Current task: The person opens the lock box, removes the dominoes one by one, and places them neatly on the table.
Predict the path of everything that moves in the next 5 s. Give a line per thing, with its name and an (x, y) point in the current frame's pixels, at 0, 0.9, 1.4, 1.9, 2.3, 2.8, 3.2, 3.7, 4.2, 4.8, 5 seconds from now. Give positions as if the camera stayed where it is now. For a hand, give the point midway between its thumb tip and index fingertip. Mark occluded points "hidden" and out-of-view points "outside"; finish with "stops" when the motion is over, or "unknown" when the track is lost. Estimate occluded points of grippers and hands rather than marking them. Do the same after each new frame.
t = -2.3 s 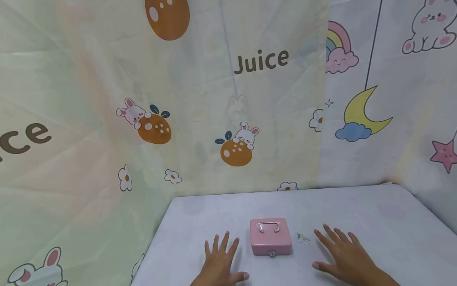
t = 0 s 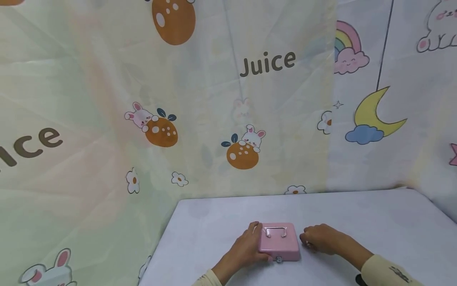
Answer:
small silver keys on a ring: hidden hidden hidden hidden (313, 242) (324, 249) (325, 255) (322, 261) (324, 259) (319, 260) (319, 259)

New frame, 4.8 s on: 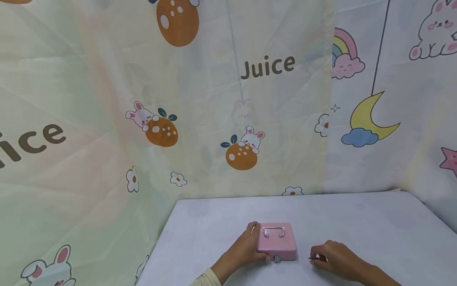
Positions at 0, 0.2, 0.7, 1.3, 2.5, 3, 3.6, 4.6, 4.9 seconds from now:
small silver keys on a ring: (316, 258) (316, 257) (306, 261) (295, 266) (280, 263) (279, 262) (277, 262) stops
right hand: (315, 267) (313, 265) (308, 270) (300, 278) (286, 274) stops

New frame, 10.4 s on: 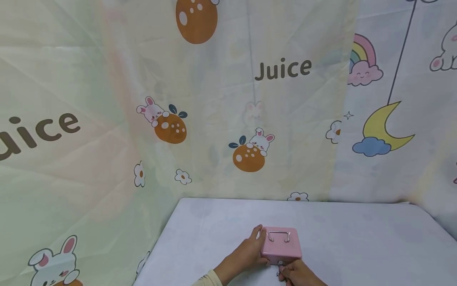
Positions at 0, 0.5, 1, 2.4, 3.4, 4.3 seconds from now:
right hand: (282, 278) (281, 278) (283, 279) (281, 278) (292, 282) (308, 267)

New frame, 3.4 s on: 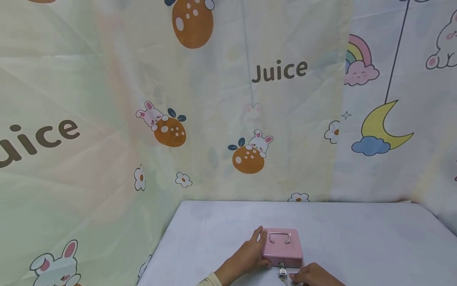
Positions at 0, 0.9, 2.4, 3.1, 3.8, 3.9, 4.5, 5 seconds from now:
right hand: (293, 283) (309, 268) (294, 251) stops

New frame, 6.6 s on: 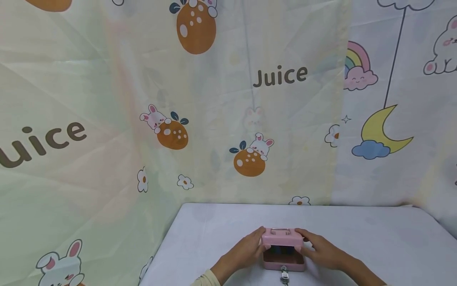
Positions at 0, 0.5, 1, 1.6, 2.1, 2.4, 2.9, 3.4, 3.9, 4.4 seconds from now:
left hand: (270, 238) (269, 234) (269, 231) (269, 224) (267, 221) (267, 220) (267, 220) (266, 222) (266, 231) (271, 242)
right hand: (296, 241) (297, 238) (296, 234) (298, 228) (296, 225) (296, 225) (296, 224) (298, 229) (300, 242) (291, 246)

